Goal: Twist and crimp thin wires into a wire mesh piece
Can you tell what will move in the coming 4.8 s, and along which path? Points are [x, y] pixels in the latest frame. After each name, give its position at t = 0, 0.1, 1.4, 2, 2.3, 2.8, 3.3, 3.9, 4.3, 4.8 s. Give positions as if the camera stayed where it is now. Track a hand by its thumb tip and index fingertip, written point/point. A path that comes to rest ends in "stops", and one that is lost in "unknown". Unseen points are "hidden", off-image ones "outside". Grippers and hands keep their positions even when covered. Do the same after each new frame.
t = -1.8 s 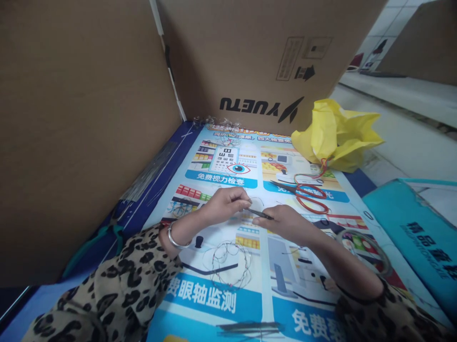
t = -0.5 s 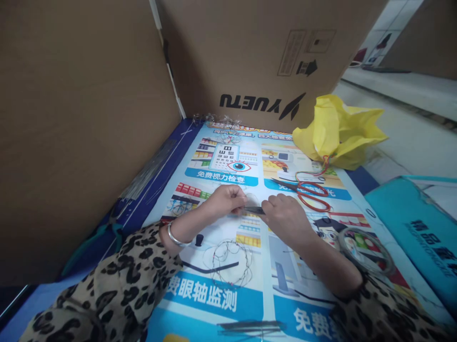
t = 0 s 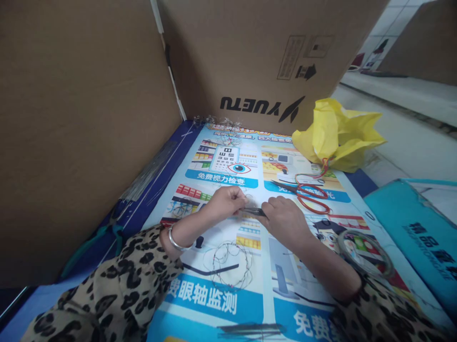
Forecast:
right hand: [257, 214]/[266, 214] [258, 214]/[267, 214] [269, 210]/[268, 214] [269, 207]/[271, 213] [267, 207]/[269, 213] [266, 210]/[269, 215] [263, 209]/[269, 212] [266, 208]/[269, 214] [264, 212]/[266, 215] [256, 212]/[265, 218]

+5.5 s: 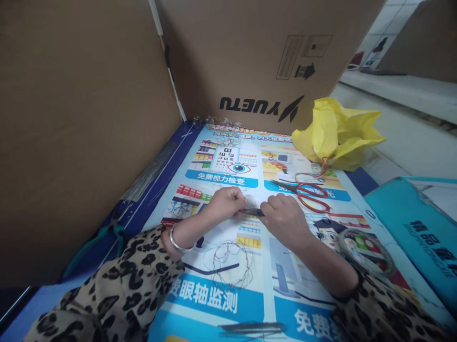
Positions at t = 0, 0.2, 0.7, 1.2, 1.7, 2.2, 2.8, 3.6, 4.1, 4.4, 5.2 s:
small black-nosed pliers: [258, 213] [258, 213] [256, 214] [256, 214] [256, 213] [261, 209] [263, 209] [260, 211] [272, 200] [270, 203] [270, 209]
right hand: [263, 212]/[266, 213] [264, 210]/[266, 214] [265, 209]/[266, 214] [264, 210]/[264, 215] [264, 211]/[265, 215] [258, 212]/[265, 215] [255, 210]/[265, 219] [262, 212]/[266, 214] [261, 201]/[261, 205] [257, 205]/[258, 208] [256, 213]/[258, 215]

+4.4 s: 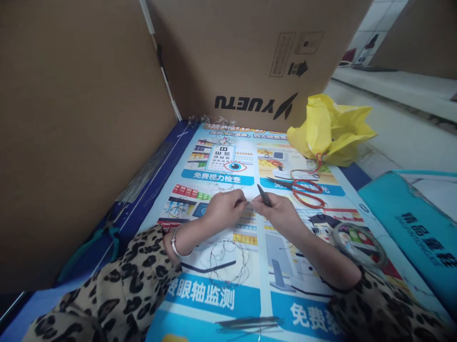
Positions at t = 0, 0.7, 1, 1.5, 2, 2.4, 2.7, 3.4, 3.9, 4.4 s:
small black-nosed pliers: [266, 199] [265, 205] [264, 220] [269, 235] [266, 235] [256, 241] [254, 245] [257, 244] [257, 239] [259, 237]
small thin wire mesh piece: [249, 202] [245, 208] [237, 222] [239, 235] [239, 235] [239, 236] stops
left hand: [245, 201]/[243, 205] [241, 206]/[240, 208] [228, 244]/[228, 235] [231, 244]/[228, 246] [231, 240]/[230, 244] [233, 240]/[229, 248] [234, 234]/[229, 242] [232, 245]/[230, 241] [235, 248]/[228, 242] [237, 246]/[231, 243]
right hand: [253, 202]/[254, 204] [251, 209]/[254, 211] [249, 223]/[251, 224] [252, 236]/[255, 240] [249, 233]/[254, 239] [246, 240]/[248, 239] [247, 244]/[244, 243] [247, 246]/[247, 242] [240, 242]/[243, 242] [241, 240]/[246, 243]

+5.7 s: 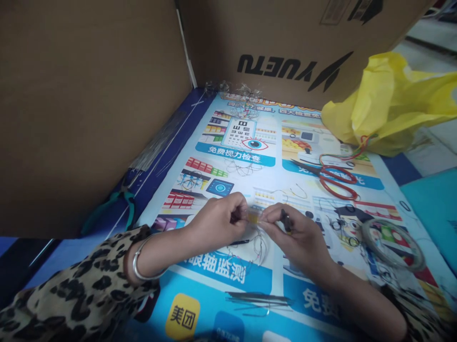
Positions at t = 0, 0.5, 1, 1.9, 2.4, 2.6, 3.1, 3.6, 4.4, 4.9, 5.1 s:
small black-nosed pliers: [287, 221] [289, 232] [283, 235] [288, 224] [288, 222] [288, 221] [286, 221] [287, 217] [269, 223] stops
left hand: [241, 221]/[244, 220] [241, 221]/[243, 220] [241, 220]/[243, 219] [243, 220]/[246, 221] [241, 221]/[249, 214] [244, 222]/[252, 213] [252, 219]/[260, 223] [251, 211]/[254, 213] [252, 213]/[256, 217] [250, 214]/[256, 215] [251, 215]/[255, 219]
right hand: [265, 223]/[270, 227] [269, 230]/[266, 234] [266, 232]/[262, 235] [264, 227]/[269, 232] [264, 227]/[268, 229] [265, 226]/[269, 229] [265, 225]/[265, 228] [278, 220]/[276, 219] [278, 225]/[275, 226] stops

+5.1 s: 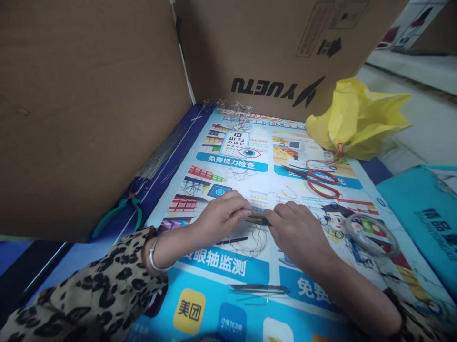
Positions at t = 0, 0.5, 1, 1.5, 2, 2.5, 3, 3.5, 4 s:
small black-nosed pliers: [261, 220] [262, 221] [259, 226] [259, 232] stops
small thin wire mesh piece: [253, 213] [252, 217] [248, 227] [247, 231] stops
left hand: [248, 211]/[251, 215] [245, 218]/[251, 218] [236, 232]/[248, 235] [235, 237]/[248, 238] [241, 251]/[248, 248] [245, 256]/[250, 253] [244, 258]/[248, 257] stops

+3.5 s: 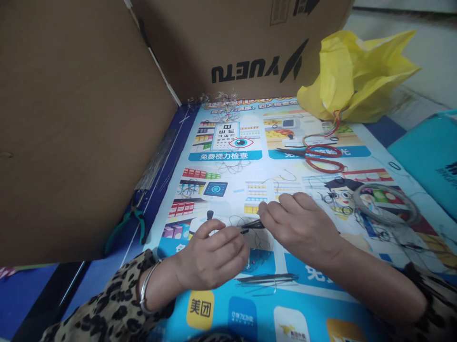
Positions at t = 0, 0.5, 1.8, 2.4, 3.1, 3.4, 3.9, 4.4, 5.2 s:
small black-nosed pliers: [256, 224] [256, 225] [263, 205] [273, 187] [274, 193] [268, 196] [266, 197] [272, 193] [263, 197]
small thin wire mesh piece: [240, 226] [239, 226] [240, 207] [249, 204] [245, 206] [244, 208] [243, 209] stops
left hand: [242, 251]/[247, 251] [243, 250]/[247, 250] [237, 215]/[237, 198] [245, 213]/[243, 214] [236, 213]/[240, 215] [236, 213]/[242, 215] [235, 212]/[239, 215] [233, 213]/[239, 214] [233, 215]/[239, 218]
right hand: [269, 213]/[266, 212] [273, 215]/[268, 213] [248, 210]/[253, 217] [254, 195]/[254, 198] [253, 201]/[254, 205] [249, 203]/[249, 208] [247, 206]/[246, 209] [253, 202]/[254, 207] [245, 206]/[243, 210]

